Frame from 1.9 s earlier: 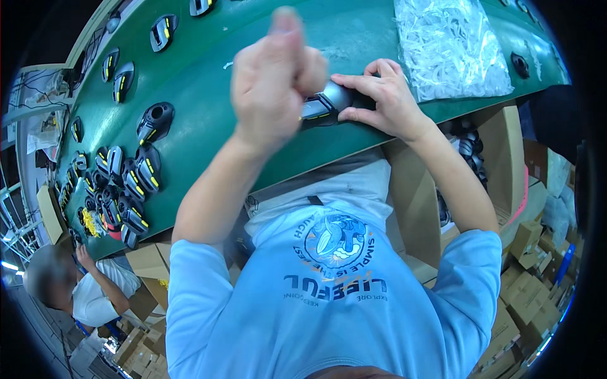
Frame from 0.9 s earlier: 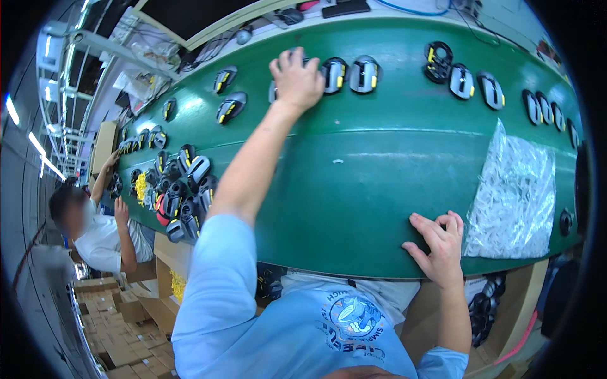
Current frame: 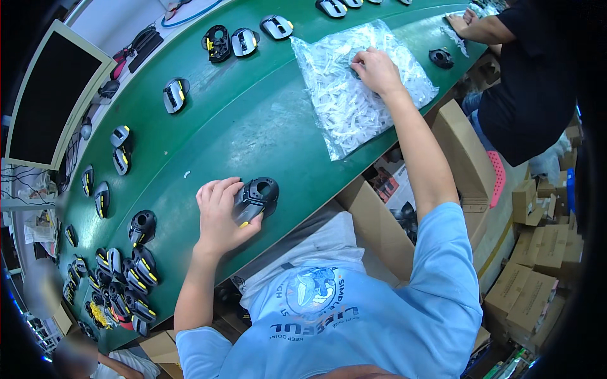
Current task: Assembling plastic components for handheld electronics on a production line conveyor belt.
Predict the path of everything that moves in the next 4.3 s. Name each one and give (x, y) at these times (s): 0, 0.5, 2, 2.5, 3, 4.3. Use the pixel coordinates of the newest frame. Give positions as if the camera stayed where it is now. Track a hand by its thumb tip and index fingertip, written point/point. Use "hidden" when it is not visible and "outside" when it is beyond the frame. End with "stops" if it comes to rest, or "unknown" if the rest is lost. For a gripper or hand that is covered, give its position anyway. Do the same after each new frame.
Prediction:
black and gray mouse shell with yellow buttons: (254, 200) (272, 193) (223, 205) (257, 198) (279, 192) (286, 181)
gray rounded mouse cover: hidden hidden hidden (375, 160) (268, 193) (276, 183)
left hand: (254, 214)/(241, 186) (260, 210)/(246, 177) (246, 207)/(239, 176) (262, 208)/(245, 172) (267, 206)/(246, 168) (242, 165)/(248, 198)
right hand: (353, 64)/(357, 61) (352, 92)/(351, 92) (397, 164)/(400, 157) (386, 168)/(384, 142) (271, 206)/(253, 184) (282, 193)/(265, 167)

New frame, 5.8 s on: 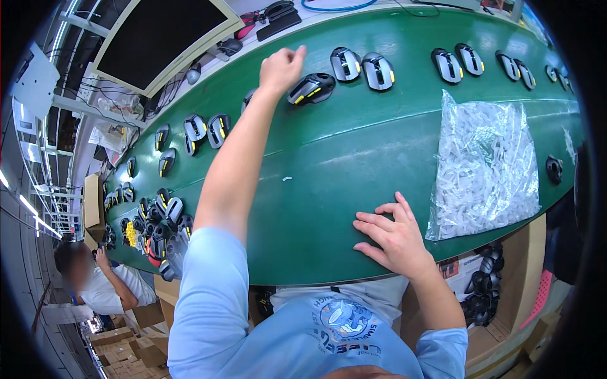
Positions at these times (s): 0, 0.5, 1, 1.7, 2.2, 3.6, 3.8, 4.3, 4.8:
black and gray mouse shell with yellow buttons: (311, 89) (305, 130) (336, 235) (343, 235) (337, 231) (346, 235) (347, 235) (348, 241) (349, 241)
gray rounded mouse cover: hidden hidden hidden hidden hidden (370, 233) (382, 226) (363, 237) (370, 239)
left hand: (304, 47)/(293, 55) (317, 146)/(304, 116) (337, 248)/(337, 214) (349, 247)/(351, 216) (334, 238)/(341, 213) (351, 248)/(353, 218) (353, 249)/(354, 217) (353, 255)/(355, 213) (352, 256)/(353, 211)
right hand: (360, 246)/(358, 225) (379, 235)/(381, 220) (464, 143)/(466, 137) (355, 240)/(359, 235) (341, 261)/(343, 231) (385, 230)/(391, 207) (388, 239)/(388, 228) (362, 250)/(362, 218) (368, 256)/(369, 224)

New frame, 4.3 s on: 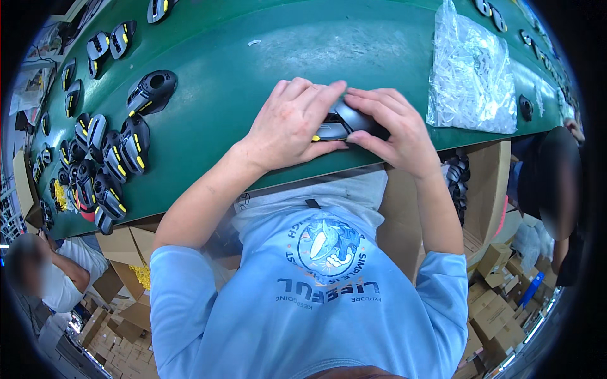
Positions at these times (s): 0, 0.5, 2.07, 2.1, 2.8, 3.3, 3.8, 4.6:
black and gray mouse shell with yellow buttons: (337, 121) (336, 122) (330, 118) (332, 118) outside (177, 7) (174, 5) hidden
gray rounded mouse cover: (356, 116) (363, 119) (350, 115) (346, 117) outside outside outside hidden
left hand: (338, 142)/(347, 85) (336, 143)/(345, 82) (378, 91)/(382, 117) (357, 98)/(367, 112) outside outside (190, 5)/outside (329, 45)/outside
right hand: (354, 132)/(357, 91) (359, 142)/(361, 102) (348, 140)/(351, 97) (347, 140)/(350, 96) (353, 143)/(356, 114) (360, 147)/(365, 121) (358, 142)/(364, 118) (359, 134)/(361, 110)

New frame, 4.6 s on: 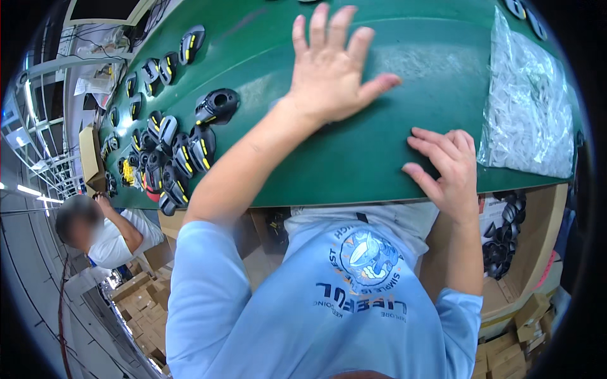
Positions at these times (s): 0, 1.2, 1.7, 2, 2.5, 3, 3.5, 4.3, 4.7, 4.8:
black and gray mouse shell with yellow buttons: hidden (344, 127) (343, 126) (310, 110) (187, 34) stops
black and gray mouse shell with yellow buttons: outside outside outside outside outside (310, 100) (325, 130) (350, 132) (366, 136) (375, 136)
gray rounded mouse cover: hidden hidden (371, 112) (341, 92) (210, 15) hidden hidden hidden hidden hidden
small clear plastic insert: hidden hidden hidden hidden hidden hidden hidden hidden (503, 112) (439, 142)
left hand: (387, 69)/(364, 18) (365, 143)/(345, 94) (364, 144)/(345, 94) (334, 125)/(306, 82) outside (312, 116)/(323, 71) (341, 149)/(350, 111) (360, 154)/(364, 115) (368, 159)/(374, 116) (372, 161)/(379, 114)
right hand: (410, 166)/(415, 141) (455, 46)/(411, 84) unknown

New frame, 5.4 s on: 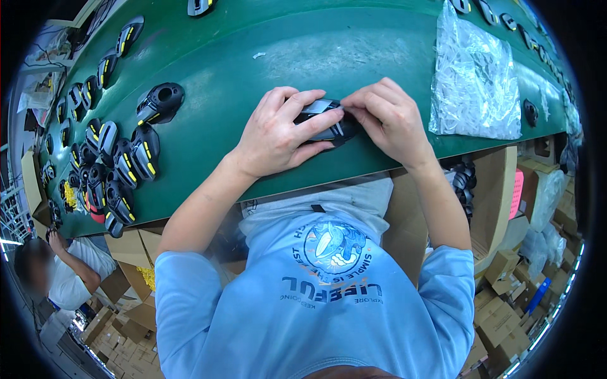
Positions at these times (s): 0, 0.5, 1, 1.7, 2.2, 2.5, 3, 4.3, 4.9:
black and gray mouse shell with yellow buttons: (324, 122) (329, 124) (332, 120) (311, 118) (347, 135) (320, 122) (330, 126) (306, 114) (226, 29)
gray rounded mouse cover: hidden hidden hidden (438, 159) (486, 177) (371, 110) (351, 123) hidden (238, 19)
left hand: (321, 144)/(338, 117) (320, 145)/(338, 117) (310, 137)/(327, 112) (283, 133)/(295, 107) (346, 151)/(354, 128) (316, 139)/(321, 97) (327, 143)/(334, 100) (407, 93)/(385, 126) (242, 40)/(228, 12)
right hand: (352, 109)/(347, 101) (339, 133)/(347, 105) (333, 138)/(336, 110) (433, 153)/(441, 151) (482, 178)/(485, 176) (388, 120)/(385, 101) (346, 144)/(348, 106) (345, 136)/(349, 105) (353, 138)/(356, 96)

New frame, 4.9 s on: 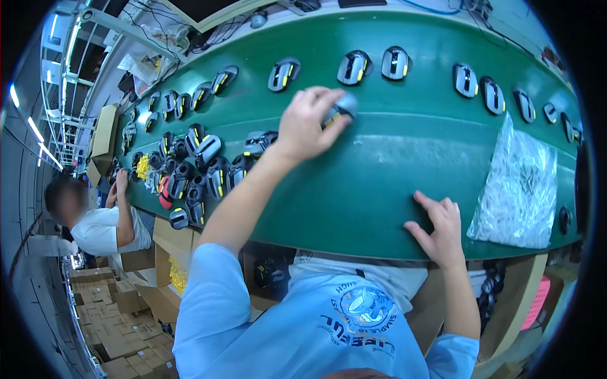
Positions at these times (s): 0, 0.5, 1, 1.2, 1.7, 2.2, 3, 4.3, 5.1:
black and gray mouse shell with yellow buttons: hidden (355, 71) (378, 206) (381, 208) (385, 204) (389, 204) hidden (393, 206) (387, 204)
left hand: (345, 121)/(340, 93) (363, 81)/(349, 52) (366, 215)/(385, 187) (369, 216)/(387, 188) (379, 217)/(393, 182) (379, 216)/(397, 190) unknown
right hand: (406, 226)/(418, 193) (416, 220)/(422, 205) (504, 168)/(506, 164) (523, 175)/(524, 175) (409, 201)/(412, 198) (397, 228)/(397, 209) (453, 261)/(455, 254) (405, 220)/(409, 190) (402, 225)/(406, 190)

